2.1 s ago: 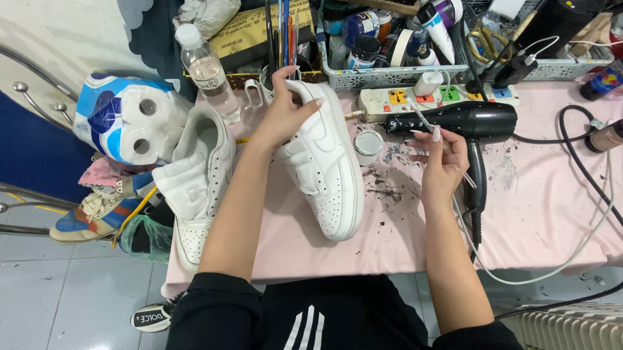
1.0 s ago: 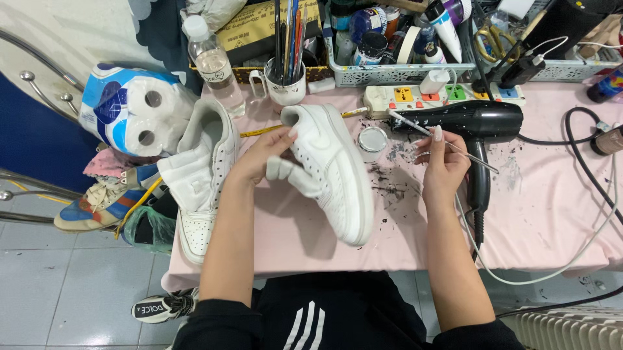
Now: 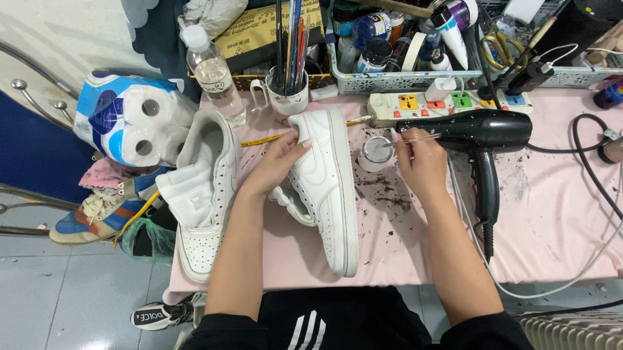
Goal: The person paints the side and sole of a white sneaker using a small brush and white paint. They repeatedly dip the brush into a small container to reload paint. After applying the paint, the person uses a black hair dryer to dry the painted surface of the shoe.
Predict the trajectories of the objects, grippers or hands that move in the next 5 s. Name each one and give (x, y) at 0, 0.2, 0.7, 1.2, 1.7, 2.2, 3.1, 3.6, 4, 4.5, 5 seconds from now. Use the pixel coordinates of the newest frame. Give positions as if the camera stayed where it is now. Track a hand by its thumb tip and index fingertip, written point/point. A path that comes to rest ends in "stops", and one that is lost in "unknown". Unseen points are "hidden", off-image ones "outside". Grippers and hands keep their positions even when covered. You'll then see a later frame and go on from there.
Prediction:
white sneaker: (324, 190) (323, 189) (334, 170) stops
thin paintbrush: (410, 141) (418, 136) (419, 140) (430, 143) (464, 144) (464, 155) (454, 150) (439, 136) (456, 153) (452, 123) (435, 158)
left hand: (308, 145)/(314, 139) (308, 142)/(313, 135) (330, 112)/(335, 107) (335, 111)/(338, 103) (338, 110)/(342, 100) (340, 110)/(340, 110) (339, 108)/(337, 111) (339, 109)/(336, 113) (340, 110)/(335, 115) (342, 111)/(336, 115) (338, 110)/(338, 111)
right hand: (397, 138)/(403, 140) (409, 131)/(414, 135) (404, 135)/(411, 140) (414, 133)/(420, 141) (471, 131)/(463, 141) (448, 140)/(445, 142) (420, 126)/(420, 131) (411, 117)/(412, 127) (428, 130)/(422, 138) (422, 118)/(420, 137) (409, 145)/(411, 169)

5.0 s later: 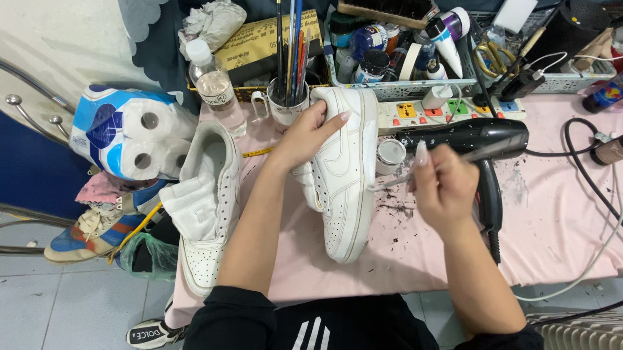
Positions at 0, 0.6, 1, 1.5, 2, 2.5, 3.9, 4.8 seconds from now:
thin paintbrush: (448, 163) (443, 166) (435, 153) (444, 144) (450, 149) (451, 155) (439, 180) (439, 124)
right hand: (421, 151)/(423, 174) (409, 156)/(416, 175) (414, 131)/(416, 146) (425, 130)/(424, 145) (422, 142)/(426, 167) (442, 139)/(437, 162) (413, 160)/(416, 173) (427, 109)/(424, 123)

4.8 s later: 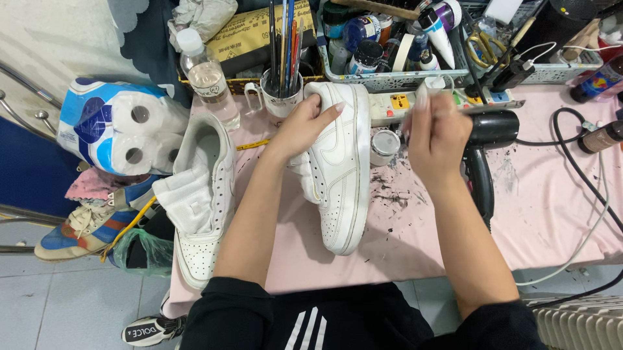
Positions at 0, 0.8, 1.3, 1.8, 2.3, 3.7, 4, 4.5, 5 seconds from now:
thin paintbrush: (433, 114) (426, 128) (439, 209) (426, 236) (468, 145) (419, 128) (438, 208) (431, 244) (430, 126)
right hand: (422, 99)/(418, 113) (398, 112)/(400, 128) (412, 193)/(414, 212) (397, 204)/(403, 217) (453, 127)/(443, 146) (395, 117)/(397, 133) (409, 186)/(408, 198) (406, 215)/(412, 228) (416, 119)/(421, 132)

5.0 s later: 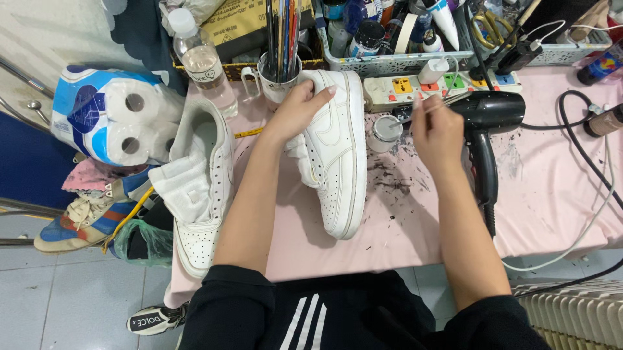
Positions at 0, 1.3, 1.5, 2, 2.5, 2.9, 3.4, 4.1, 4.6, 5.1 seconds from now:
thin paintbrush: (431, 108) (446, 158) (422, 164) (415, 272) (417, 251) (438, 214) (437, 195) (449, 180) (424, 249) (426, 261)
right hand: (417, 101)/(422, 115) (430, 152)/(433, 162) (397, 163)/(404, 178) (387, 250)/(399, 255) (392, 223)/(399, 232) (411, 196)/(414, 202) (406, 181)/(408, 195) (423, 162)/(424, 171) (396, 230)/(408, 238) (397, 231)/(403, 239)

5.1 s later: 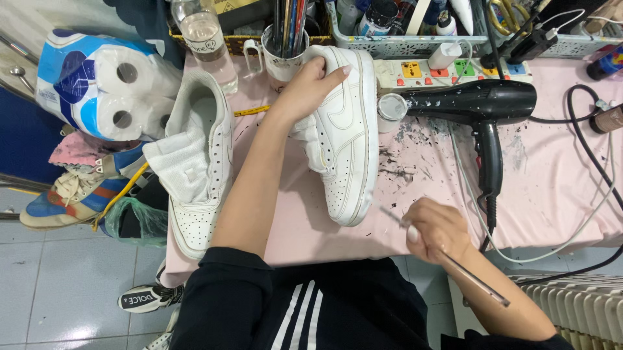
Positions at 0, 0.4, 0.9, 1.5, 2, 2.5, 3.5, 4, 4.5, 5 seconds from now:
thin paintbrush: (437, 249) (448, 231) (452, 217) (456, 217) (457, 215) (444, 218) (457, 183) (430, 248) (460, 169) (457, 183)
right hand: (409, 218)/(414, 226) (424, 200)/(427, 200) (428, 197)/(427, 205) (431, 191)/(436, 194) (427, 192)/(429, 200) (413, 200)/(411, 210) (416, 171)/(419, 183) (402, 218)/(411, 228) (428, 154)/(430, 167) (423, 162)/(435, 175)

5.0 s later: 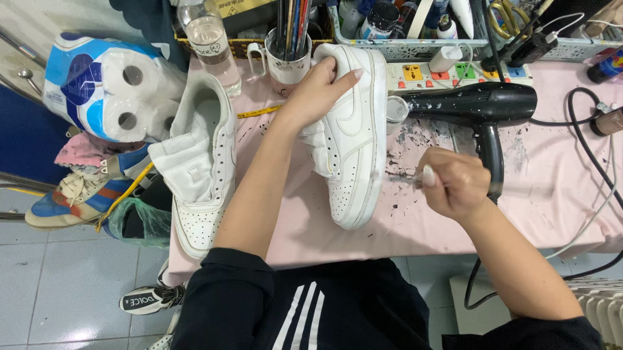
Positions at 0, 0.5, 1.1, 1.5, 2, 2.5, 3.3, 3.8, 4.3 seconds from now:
white sneaker: (352, 136) (352, 136) (351, 136) (351, 139) (349, 140) (343, 137) (338, 145) stops
thin paintbrush: (459, 185) (443, 165) (502, 91) (449, 109) (485, 72) (433, 90) (469, 89) (464, 138) (456, 157)
left hand: (360, 74)/(347, 77) (359, 72)/(350, 76) (358, 70)/(354, 72) (357, 73)/(352, 77) (356, 73)/(353, 77) (347, 67)/(348, 67) (352, 80)/(347, 87) (354, 79)/(339, 94) (353, 78)/(342, 93)
right hand: (426, 164)/(438, 177) (415, 140)/(428, 150) (486, 74)/(475, 96) (421, 88)/(420, 98) (471, 53)/(465, 72) (408, 87)/(419, 92) (464, 78)/(458, 90) (427, 115)/(434, 120) (426, 130)/(429, 139)

